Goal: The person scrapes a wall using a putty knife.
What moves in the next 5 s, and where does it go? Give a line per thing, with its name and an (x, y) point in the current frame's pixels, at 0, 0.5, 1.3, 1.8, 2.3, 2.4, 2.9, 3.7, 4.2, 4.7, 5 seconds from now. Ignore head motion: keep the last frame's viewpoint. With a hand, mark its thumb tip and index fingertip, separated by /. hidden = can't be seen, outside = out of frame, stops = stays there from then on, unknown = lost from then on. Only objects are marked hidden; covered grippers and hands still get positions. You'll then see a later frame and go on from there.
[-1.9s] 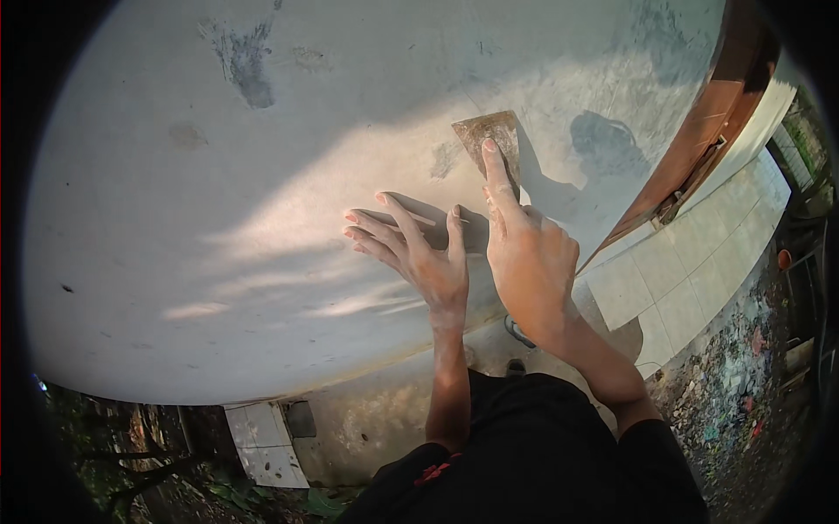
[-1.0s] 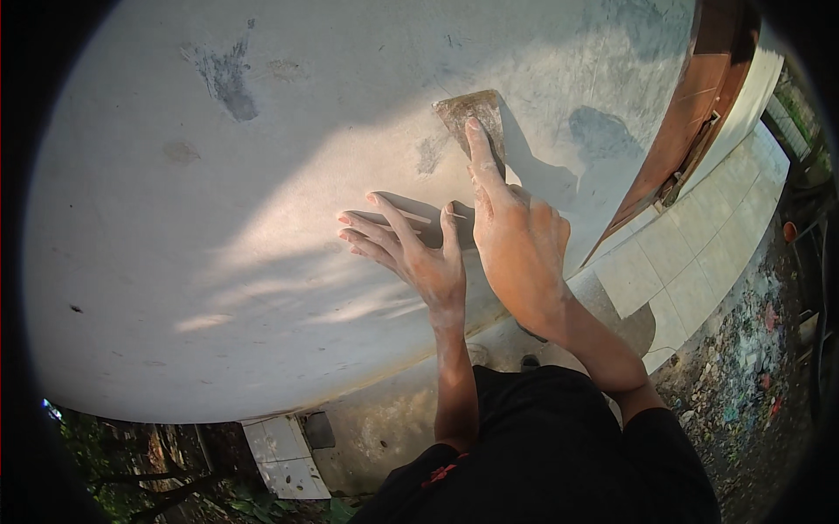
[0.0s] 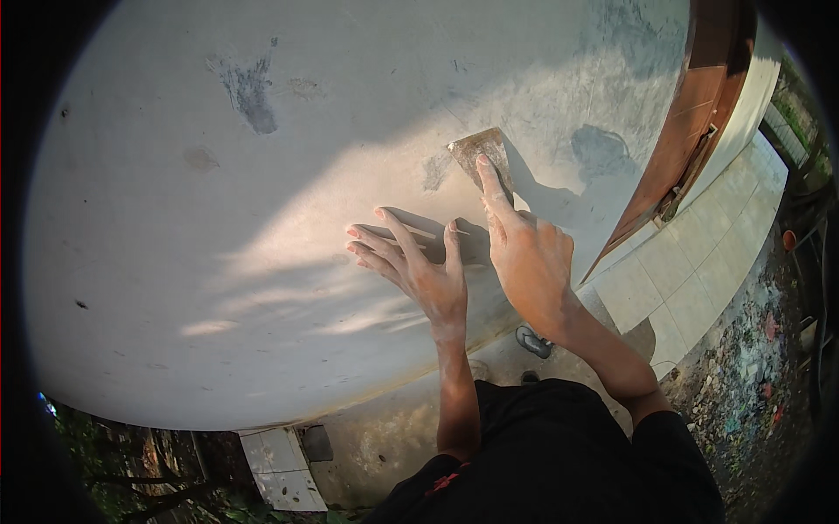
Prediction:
metal putty knife: (485, 161) (465, 143) (419, 58) (438, 200) (484, 145) (495, 152) (470, 193) (430, 188) (430, 181) (401, 171) (404, 168)
right hand: (495, 221)/(486, 163) (475, 211)/(471, 136) (445, 132)/(435, 77) (454, 234)/(464, 176) (495, 176)/(486, 195) (501, 183)/(498, 220) (500, 219)/(502, 228) (526, 73)/(499, 45) (524, 78)/(491, 60) stops

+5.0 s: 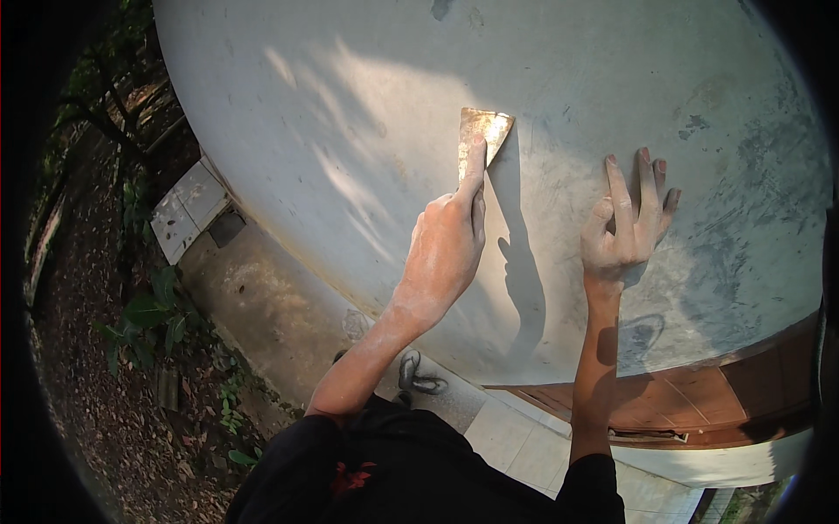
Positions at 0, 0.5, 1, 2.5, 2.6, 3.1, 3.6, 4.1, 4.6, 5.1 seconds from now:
metal putty knife: (481, 138) (487, 131) (502, 113) (481, 166) (479, 142) (466, 91) (462, 148) (469, 168) (465, 169) (466, 176)
left hand: (474, 199)/(475, 147) (477, 186)/(479, 134) (479, 174)/(492, 111) (473, 207)/(468, 160) (476, 182)/(469, 135) (472, 149)/(455, 106) (459, 185)/(449, 150) (466, 204)/(462, 168) (464, 202)/(455, 169) (466, 211)/(456, 176)
right hand: (619, 199)/(606, 160) (617, 200)/(604, 161) (615, 205)/(604, 165) (602, 214)/(589, 174) (605, 214)/(592, 174) (604, 213)/(594, 174) (603, 214)/(591, 176) stops

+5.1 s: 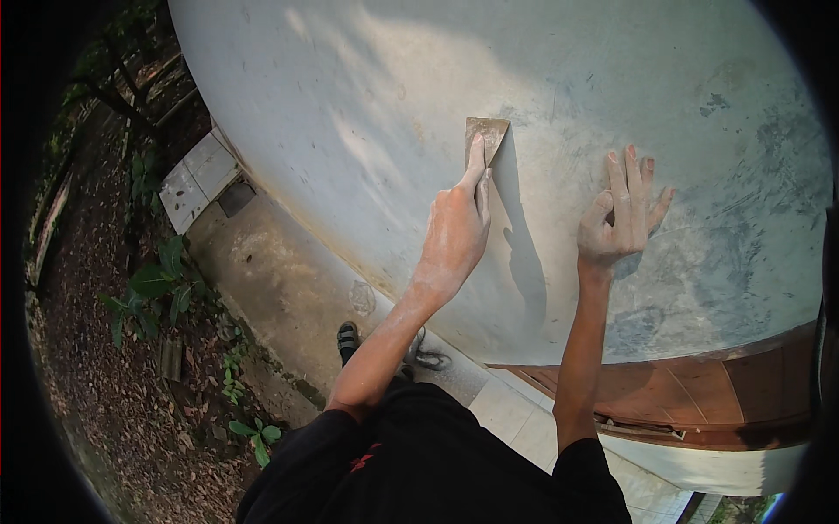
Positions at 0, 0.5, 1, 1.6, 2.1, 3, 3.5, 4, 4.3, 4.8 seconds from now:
metal putty knife: (484, 141) (492, 153) (479, 148) (468, 125) (474, 135) (479, 115) (484, 125) (479, 114) (485, 136) (459, 122)
left hand: (483, 176)/(473, 142) (491, 185)/(481, 148) (482, 180)/(469, 146) (472, 161)/(461, 134) (476, 167)/(465, 133) (480, 163)/(472, 128) (483, 168)/(473, 132) (487, 162)/(473, 123) (485, 175)/(476, 137) (463, 163)/(454, 134)
right hand: (618, 190)/(607, 155) (613, 193)/(603, 160) (617, 195)/(605, 162) (620, 197)/(608, 162) (615, 196)/(606, 163) (615, 197)/(606, 162) (614, 200)/(606, 164) (614, 201)/(604, 165) (615, 204)/(605, 169) (611, 211)/(601, 176)

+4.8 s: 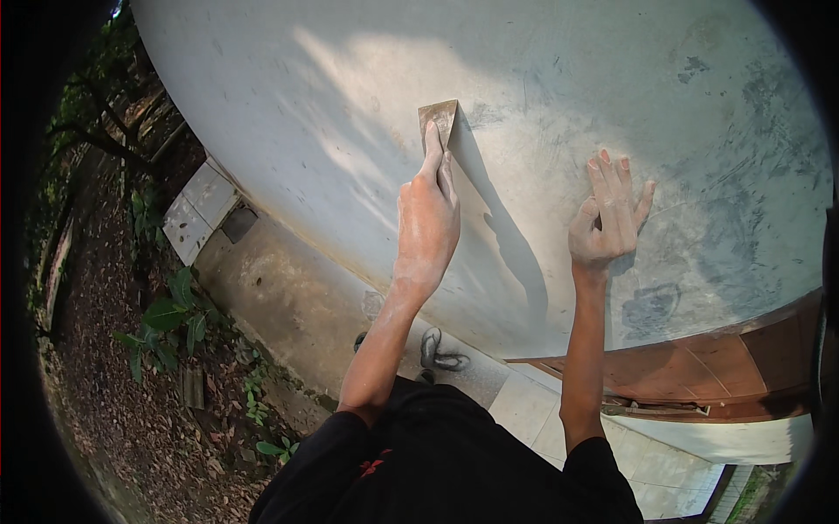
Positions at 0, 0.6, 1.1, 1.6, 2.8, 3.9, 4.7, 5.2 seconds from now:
metal putty knife: (438, 126) (442, 135) (445, 131) (451, 136) (449, 127) (454, 137) (451, 124) (454, 118)
left hand: (447, 167)/(435, 138) (442, 172)/(429, 136) (447, 171)/(432, 134) (451, 171)/(438, 135) (452, 167)/(442, 130) (453, 165)/(442, 126) (449, 148)/(438, 112) (450, 145)/(436, 109)

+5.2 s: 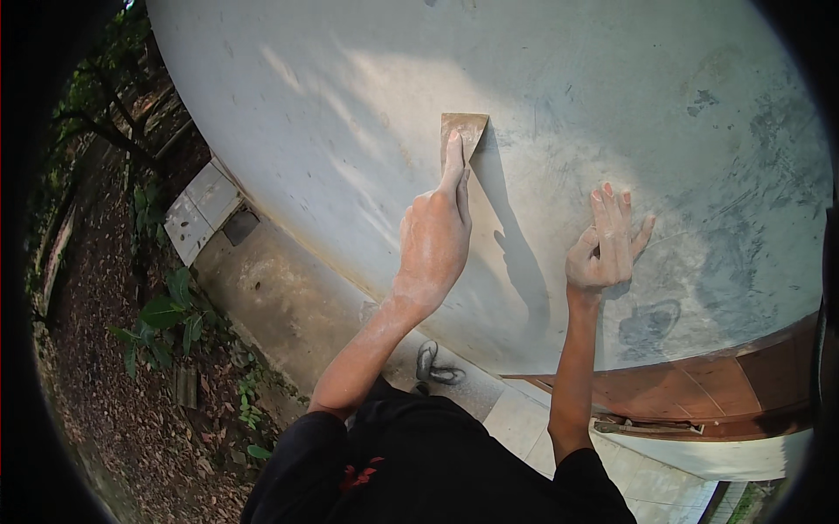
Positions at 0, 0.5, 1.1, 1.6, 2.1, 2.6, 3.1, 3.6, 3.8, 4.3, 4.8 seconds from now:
metal putty knife: (460, 138) (462, 141) (490, 173) (524, 169) (525, 192) (516, 179) (525, 167) (501, 166) (491, 173) (474, 168) (467, 170)
left hand: (455, 165)/(443, 128) (462, 188)/(451, 152) (486, 209)/(474, 164) (512, 227)/(509, 166) (444, 188)/(433, 124) (447, 152)/(411, 85) (451, 158)/(418, 88) (447, 157)/(419, 88) (444, 158)/(418, 89) unknown
right hand: (600, 226)/(591, 193) (603, 225)/(591, 190) (600, 231)/(589, 197) (532, 243)/(545, 206) (493, 233)/(532, 196) (481, 207)/(518, 170) (480, 194)/(521, 163) (468, 188)/(503, 154) (460, 193)/(492, 167) (440, 183)/(483, 162) (430, 187)/(467, 166)

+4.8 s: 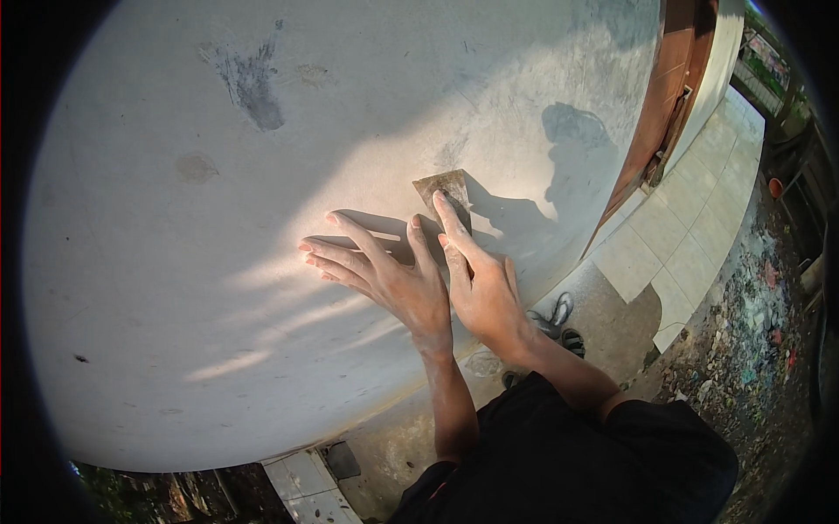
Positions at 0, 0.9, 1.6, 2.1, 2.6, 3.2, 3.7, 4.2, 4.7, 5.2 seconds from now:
metal putty knife: (446, 202) (439, 211) (433, 183) (439, 217) (432, 211) (432, 206) (410, 185) (433, 216) (423, 220) (414, 182)
right hand: (449, 247)/(441, 200) (441, 252)/(436, 205) (440, 242)/(428, 192) (445, 258)/(431, 209) (441, 259)/(428, 207) (438, 246)/(421, 198) (426, 251)/(409, 196) (436, 255)/(421, 203) (428, 267)/(416, 213) (421, 254)/(409, 197)

